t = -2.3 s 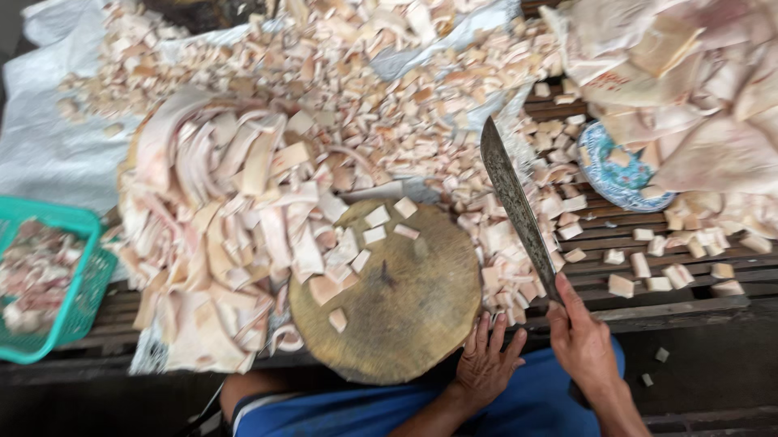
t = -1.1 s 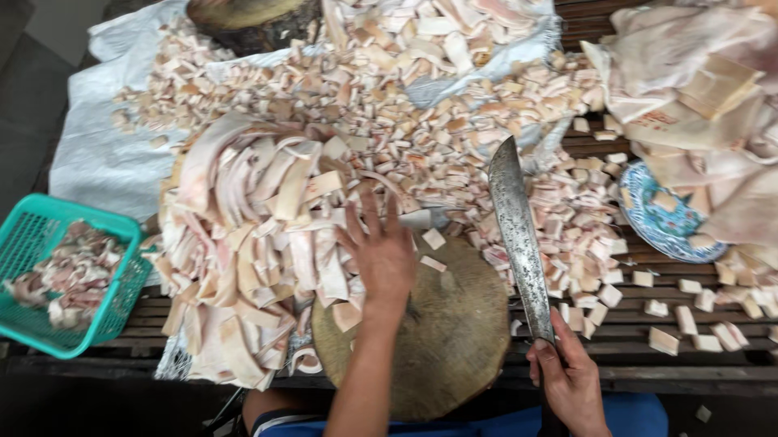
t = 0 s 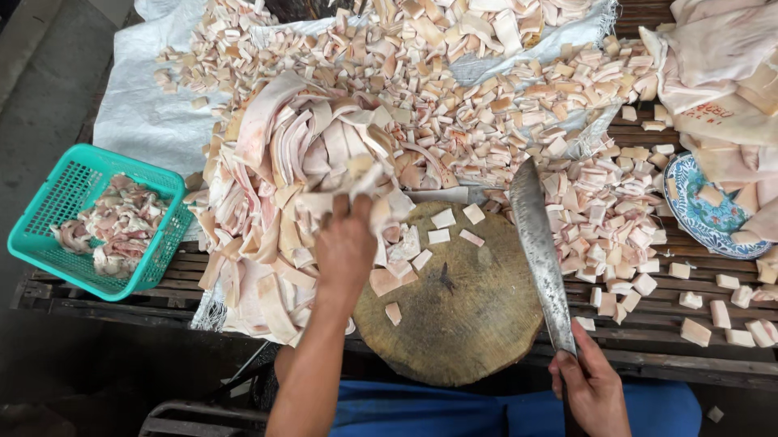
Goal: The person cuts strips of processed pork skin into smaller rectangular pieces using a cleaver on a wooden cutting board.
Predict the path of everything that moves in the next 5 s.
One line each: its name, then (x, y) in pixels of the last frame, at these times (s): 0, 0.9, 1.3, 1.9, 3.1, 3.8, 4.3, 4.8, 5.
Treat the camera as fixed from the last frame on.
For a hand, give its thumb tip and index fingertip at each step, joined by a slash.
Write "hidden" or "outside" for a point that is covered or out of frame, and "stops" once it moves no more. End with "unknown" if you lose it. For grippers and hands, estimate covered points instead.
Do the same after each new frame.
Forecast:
long steel cleaver: (543, 267) (543, 259) (553, 279) (626, 283) (572, 278) (565, 289) (541, 300) (546, 286) (586, 283)
white pork skin strip: hidden (415, 275) (473, 277) (501, 311) (513, 300) (507, 310) (500, 318) (502, 307) (505, 310)
left hand: (357, 221)/(361, 207) (416, 261)/(395, 245) (462, 293)/(459, 262) (488, 312)/(493, 298) (499, 307)/(500, 295) (495, 322)/(492, 306) (490, 336)/(483, 308) (500, 328)/(492, 307) (504, 324)/(495, 304)
right hand: (562, 359)/(571, 323) (573, 349)/(584, 313) (571, 379)/(587, 339) (619, 393)/(654, 377) (609, 386)/(621, 344) (615, 411)/(629, 373) (605, 410)/(609, 368) (603, 403)/(610, 364) (626, 411)/(651, 382)

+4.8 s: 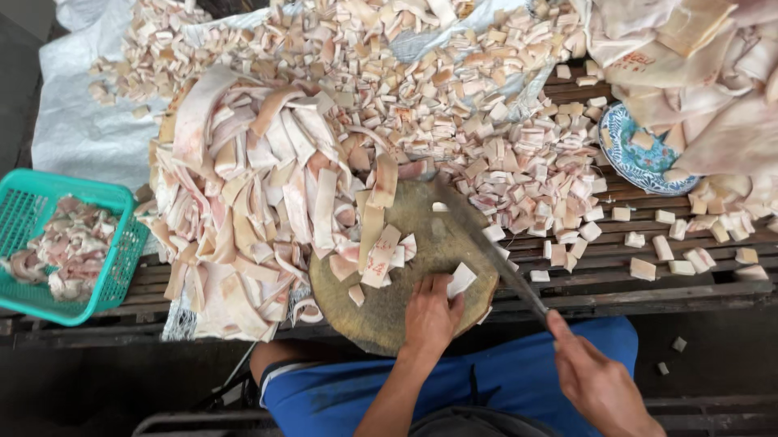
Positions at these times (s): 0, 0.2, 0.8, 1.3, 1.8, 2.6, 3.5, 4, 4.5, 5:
long steel cleaver: (495, 255) (527, 246) (468, 288) (474, 298) (532, 242) (535, 238) (502, 259) (489, 279) (525, 247) (516, 255)
red-stamped pork skin strip: (381, 256) (381, 256) (381, 256) (380, 262) (457, 279) (466, 276) (460, 289) (459, 288) hidden hidden
straight tan and white pork skin strip: (370, 234) (370, 234) (370, 234) (370, 234) (370, 234) (370, 234) (370, 234) (370, 234) (368, 243) (401, 245)
left hand: (459, 302)/(449, 283) (463, 298)/(452, 280) (464, 301)/(442, 282) (380, 278)/(365, 260) (452, 285)/(447, 272) (456, 287)/(449, 276) (457, 290)/(449, 280) (452, 289)/(447, 284) (390, 267)/(353, 239) (396, 266)/(399, 252)
right hand: (556, 356)/(557, 318) (573, 359)/(590, 328) (542, 377)/(524, 333) (558, 380)/(540, 335) (568, 338)/(576, 301) (581, 356)/(597, 328) (569, 367)/(572, 332) (552, 377)/(551, 337) (568, 343)/(570, 304) (557, 351)/(564, 310)

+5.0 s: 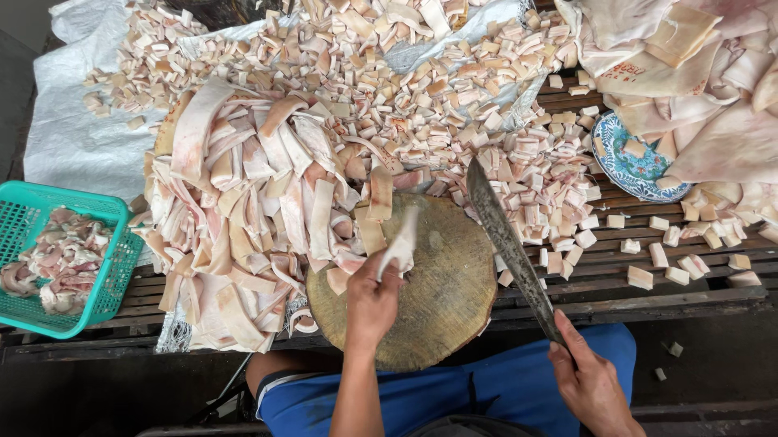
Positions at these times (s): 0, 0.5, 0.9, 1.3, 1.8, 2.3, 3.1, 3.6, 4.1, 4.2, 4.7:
long steel cleaver: (513, 255) (566, 229) (510, 245) (524, 243) (498, 264) (498, 230) (479, 238) (486, 256) (472, 264) (490, 253) (482, 252)
straight tan and white pork skin strip: (400, 246) (457, 279) (463, 272) (459, 286) (451, 299) (458, 250) (451, 264) (442, 276) (444, 278) stops
left hand: (394, 267)/(397, 253) (446, 291)/(447, 284) (454, 280)/(453, 276) (447, 297)/(440, 283) (472, 364)/(438, 307) (476, 298)/(459, 249) (448, 291)/(443, 261) (443, 292)/(430, 265) (449, 291)/(435, 264) (449, 292)/(436, 264) (457, 290)/(440, 265)
right hand: (555, 350)/(561, 309) (588, 352)/(608, 329) (565, 354)/(571, 312) (573, 360)/(589, 332) (546, 361)/(549, 323) (538, 320)/(541, 281) (531, 329)/(532, 295) (545, 349)/(542, 307) (536, 351)/(526, 307) (550, 348)/(549, 312) (551, 357)/(550, 314)

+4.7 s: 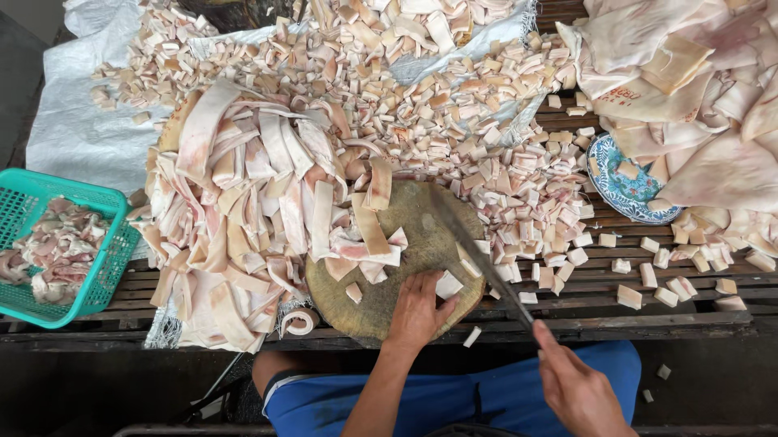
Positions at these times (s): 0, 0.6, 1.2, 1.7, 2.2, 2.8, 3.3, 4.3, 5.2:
long steel cleaver: (483, 260) (475, 286) (504, 255) (490, 258) (481, 273) (479, 262) (479, 282) (523, 248) (494, 265)
pink-blotched pork skin strip: (366, 252) (378, 253) (379, 250) (426, 288) (419, 290) (452, 285) (451, 290) (455, 292) (447, 300)
long pale pork skin strip: (322, 220) (322, 220) (340, 224) (468, 244) (468, 244) (468, 244) (468, 244) (468, 244) hidden
left hand: (456, 297)/(440, 271) (362, 262)/(362, 237) (380, 265)/(377, 246) (433, 309)/(420, 262) (419, 297)/(408, 288) (444, 305)/(446, 290) (442, 310)/(435, 282) (457, 312)/(438, 279) (453, 310)/(436, 291)
right hand: (546, 368)/(546, 324) (544, 384)/(536, 339) (542, 346)/(550, 310) (538, 356)/(542, 315) (543, 376)/(552, 341) (528, 348)/(526, 308) (539, 370)/(528, 326) (561, 364)/(578, 334) (555, 383)/(562, 344)

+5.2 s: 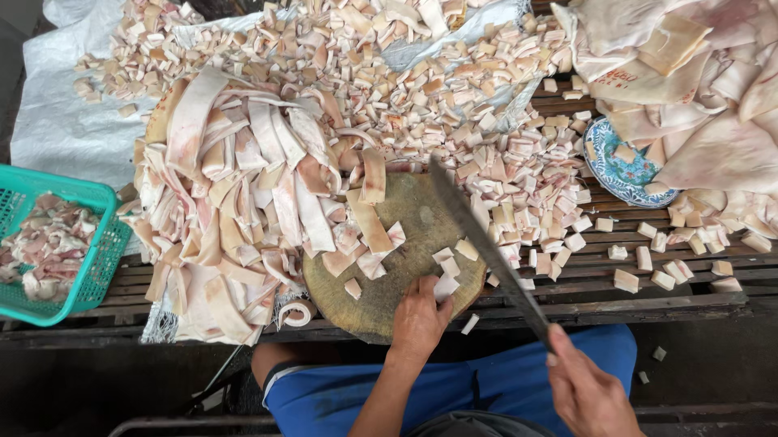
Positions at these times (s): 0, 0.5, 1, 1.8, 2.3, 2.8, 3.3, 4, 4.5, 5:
long steel cleaver: (491, 252) (496, 259) (527, 260) (523, 228) (497, 248) (493, 256) (480, 266) (490, 258) (476, 273) (494, 254)
pink-blotched pork skin strip: (445, 288) (454, 278) (459, 279) hidden hidden hidden hidden hidden hidden hidden
long pale pork skin strip: hidden hidden (492, 203) (477, 269) (474, 279) (477, 281) (468, 279) (462, 278) (460, 272) hidden
left hand: (450, 298)/(434, 279) (446, 273)/(434, 259) (477, 223)/(466, 222) (437, 301)/(441, 277) (427, 306)/(439, 286) (430, 308)/(444, 288) (434, 303)/(441, 292) (432, 300)/(439, 292) (433, 296)/(438, 289) (380, 229)/(351, 208)
right hand: (552, 369)/(560, 330) (546, 357)/(549, 313) (563, 358)/(570, 324) (568, 340)/(581, 302) (552, 348)/(555, 307) (552, 349)/(551, 307) (545, 356)/(534, 310) (550, 360)/(547, 314) (535, 359)/(531, 321) (554, 349)/(545, 306)

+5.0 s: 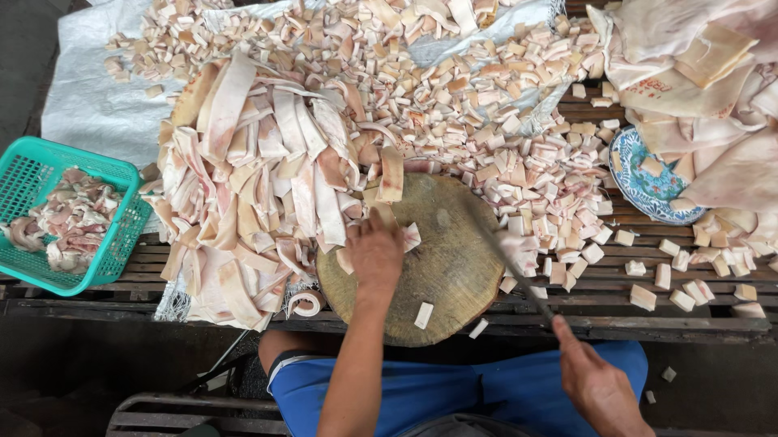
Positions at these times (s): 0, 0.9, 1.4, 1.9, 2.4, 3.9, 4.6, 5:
long steel cleaver: (511, 261) (538, 233) (529, 250) (525, 247) (521, 255) (542, 253) (532, 259) (571, 226)
tan and white pork skin strip: (381, 212) (474, 279) (468, 286) (467, 283) (467, 284) hidden hidden hidden
short pink pork skin strip: hidden (399, 247) (399, 247) (399, 247) (399, 247) (412, 247) (482, 254) (480, 269)
left hand: (398, 228)/(371, 206) (457, 310)/(462, 281) (452, 313)/(448, 285) (457, 305)/(452, 277) (462, 303)/(454, 277) (412, 260)/(405, 243) (459, 285)/(456, 246) (463, 297)/(466, 259)
right hand: (566, 361)/(560, 317) (582, 355)/(596, 325) (579, 366)/(588, 330) (576, 365)/(586, 327) (577, 369)/(586, 334) (578, 356)/(586, 317) (568, 362)/(578, 320) (601, 349)/(621, 309)

